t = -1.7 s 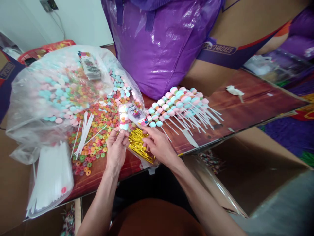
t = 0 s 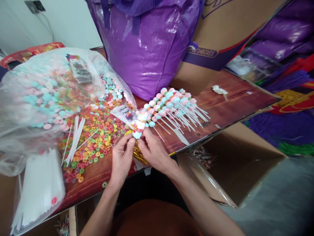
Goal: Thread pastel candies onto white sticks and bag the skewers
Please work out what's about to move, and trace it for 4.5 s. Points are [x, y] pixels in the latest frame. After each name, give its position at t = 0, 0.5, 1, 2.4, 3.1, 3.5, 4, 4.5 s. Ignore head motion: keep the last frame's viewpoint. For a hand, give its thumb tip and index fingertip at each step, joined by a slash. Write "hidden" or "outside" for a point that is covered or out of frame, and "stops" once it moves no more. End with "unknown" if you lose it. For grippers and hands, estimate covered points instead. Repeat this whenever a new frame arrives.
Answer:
pastel candy skewer in clear wrapper: [140, 125] [135, 122] [134, 160] hidden hidden hidden hidden hidden
gold twist tie: [133, 136] [131, 135] [142, 136] hidden hidden hidden hidden hidden
small clear printed candy bag: hidden hidden [125, 114] [134, 121] [125, 130] [121, 130] [121, 126] [119, 126]
pastel candy skewer: hidden hidden hidden hidden hidden hidden [148, 118] [142, 135]
right hand: [138, 139]/[140, 141] [140, 141]/[133, 139] [147, 136]/[144, 140] [141, 133]/[140, 130] [142, 133]/[144, 146] [150, 128]/[151, 132] [157, 127]/[155, 130] [160, 142]/[156, 146]

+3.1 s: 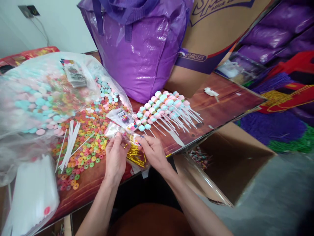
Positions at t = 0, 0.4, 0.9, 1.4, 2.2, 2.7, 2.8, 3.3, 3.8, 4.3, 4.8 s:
small clear printed candy bag: [120, 134] [116, 134] [116, 130] [114, 130] [114, 133] [115, 134] [118, 133] [119, 134] [109, 128] [110, 129] [115, 125]
pastel candy skewer: hidden hidden [143, 121] [138, 138] [130, 140] [127, 139] [126, 138] [120, 135] [111, 130] [111, 130] [116, 127]
left hand: [123, 133]/[123, 135] [113, 129]/[112, 135] [106, 124]/[108, 130] [108, 124]/[110, 129] [120, 129]/[122, 131] [116, 127]/[123, 132] [123, 129]/[128, 134] [126, 133]/[131, 136] [120, 142]/[124, 141] [116, 141]/[111, 146] [120, 138]/[119, 143]
right hand: [137, 136]/[140, 149] [146, 131]/[147, 135] [153, 129]/[150, 133] [155, 145]/[152, 148] [144, 146]/[142, 152] [142, 146]/[140, 152] [140, 146]/[138, 152] [138, 148]/[134, 152] [124, 142]/[122, 152] [136, 145]/[134, 145] [140, 142]/[137, 146]

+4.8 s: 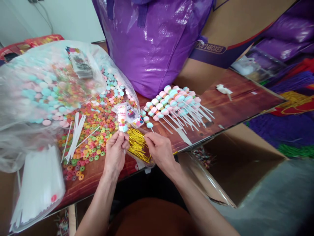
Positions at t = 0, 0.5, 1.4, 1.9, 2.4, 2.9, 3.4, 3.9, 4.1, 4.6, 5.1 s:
small clear printed candy bag: [122, 119] [135, 120] [135, 121] [145, 127] [149, 126] [147, 121] [154, 135] [182, 132] [237, 142] hidden hidden
pastel candy skewer: [123, 121] [134, 122] [135, 123] [144, 129] [148, 128] [146, 123] [153, 135] [182, 134] [236, 143] hidden hidden
gold twist tie: hidden [130, 137] [127, 134] [139, 144] [142, 141] [146, 140] [148, 136] [182, 153] [220, 158] hidden hidden
small clear printed candy bag: hidden hidden hidden hidden hidden hidden hidden [130, 111] [130, 111] [132, 111] [131, 129]
left hand: [127, 133]/[125, 138] [135, 136]/[130, 135] [134, 134]/[130, 138] [141, 140]/[136, 148] [144, 141]/[143, 140] [148, 138]/[142, 139] [140, 132]/[148, 148] [185, 151]/[188, 158] [164, 129]/[166, 132] [136, 113]/[135, 116] [136, 132]/[134, 133]
right hand: [147, 138]/[143, 142] [139, 138]/[138, 142] [135, 136]/[136, 140] [142, 140]/[142, 143] [144, 140]/[146, 144] [150, 143]/[141, 141] [158, 140]/[153, 144] [182, 158]/[178, 155] [216, 161]/[215, 160] [177, 141]/[175, 136] [143, 134]/[142, 140]

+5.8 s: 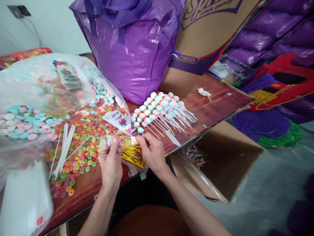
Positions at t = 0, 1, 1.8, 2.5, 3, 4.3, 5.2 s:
small clear printed candy bag: [119, 140] [111, 138] [115, 144] [117, 145] [109, 136] [111, 138] [113, 136]
pastel candy skewer: [137, 124] [143, 126] [152, 120] [150, 120] [140, 138] [127, 144] [113, 135]
left hand: [118, 138]/[114, 142] [107, 133]/[108, 136] [112, 141]/[114, 143] [117, 145]/[114, 146] [101, 133]/[103, 137] [114, 135]/[116, 135] [127, 142]/[131, 141]
right hand: [140, 136]/[142, 145] [147, 141]/[150, 149] [135, 133]/[138, 142] [136, 133]/[140, 142] [148, 151]/[150, 157] [144, 153]/[141, 161] [132, 147]/[128, 152]

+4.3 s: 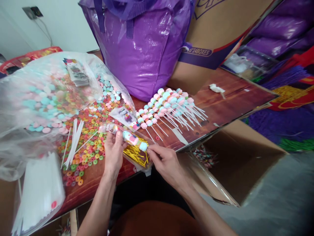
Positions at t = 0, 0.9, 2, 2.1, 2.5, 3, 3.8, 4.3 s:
small clear printed candy bag: [118, 132] [120, 131] [107, 132] [109, 132] [113, 129] [111, 128] [133, 127] [131, 130]
pastel candy skewer: [133, 140] [119, 131] [108, 134] [109, 134] [113, 130] [112, 129] [133, 129] [131, 132]
gold twist tie: hidden hidden hidden hidden hidden hidden [126, 140] [131, 148]
left hand: [120, 130]/[122, 130] [134, 138]/[137, 137] [108, 145]/[110, 148] [108, 145]/[112, 148] [116, 142]/[112, 142] [114, 142]/[111, 141] [131, 143]/[128, 142] [129, 147]/[125, 153]
right hand: [150, 149]/[147, 157] [138, 143]/[134, 147] [143, 145]/[140, 145] [143, 144]/[140, 144] [143, 144]/[140, 144] [136, 145]/[133, 144] [134, 141]/[134, 147] [134, 145]/[136, 151]

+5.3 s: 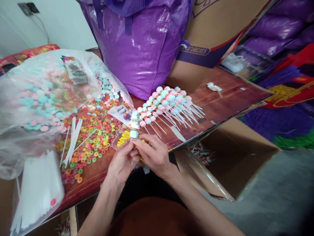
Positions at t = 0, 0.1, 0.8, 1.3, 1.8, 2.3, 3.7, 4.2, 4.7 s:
small clear printed candy bag: [135, 125] [138, 126] [146, 153] [147, 125] [217, 154] hidden hidden hidden hidden
pastel candy skewer: [135, 127] [137, 128] [146, 153] [147, 127] [217, 154] hidden hidden hidden hidden
gold twist tie: [135, 140] [137, 141] [143, 141] [160, 148] hidden hidden hidden hidden hidden
small clear printed candy bag: hidden hidden [126, 113] [126, 113] [123, 112] [144, 122] [135, 140] [131, 137] [119, 131]
left hand: [137, 140]/[133, 142] [138, 141]/[134, 143] [131, 137]/[140, 156] [164, 144]/[164, 140] [139, 111]/[136, 112] [135, 120]/[132, 121] [135, 136]/[133, 137] [128, 133]/[125, 135] [116, 128]/[114, 132]
right hand: [141, 145]/[133, 145] [140, 147]/[134, 146] [149, 141]/[146, 148] [164, 148]/[157, 148] [214, 159]/[209, 159] [148, 144]/[151, 129] [142, 135]/[147, 144] [141, 134]/[146, 144] [145, 124]/[147, 131]

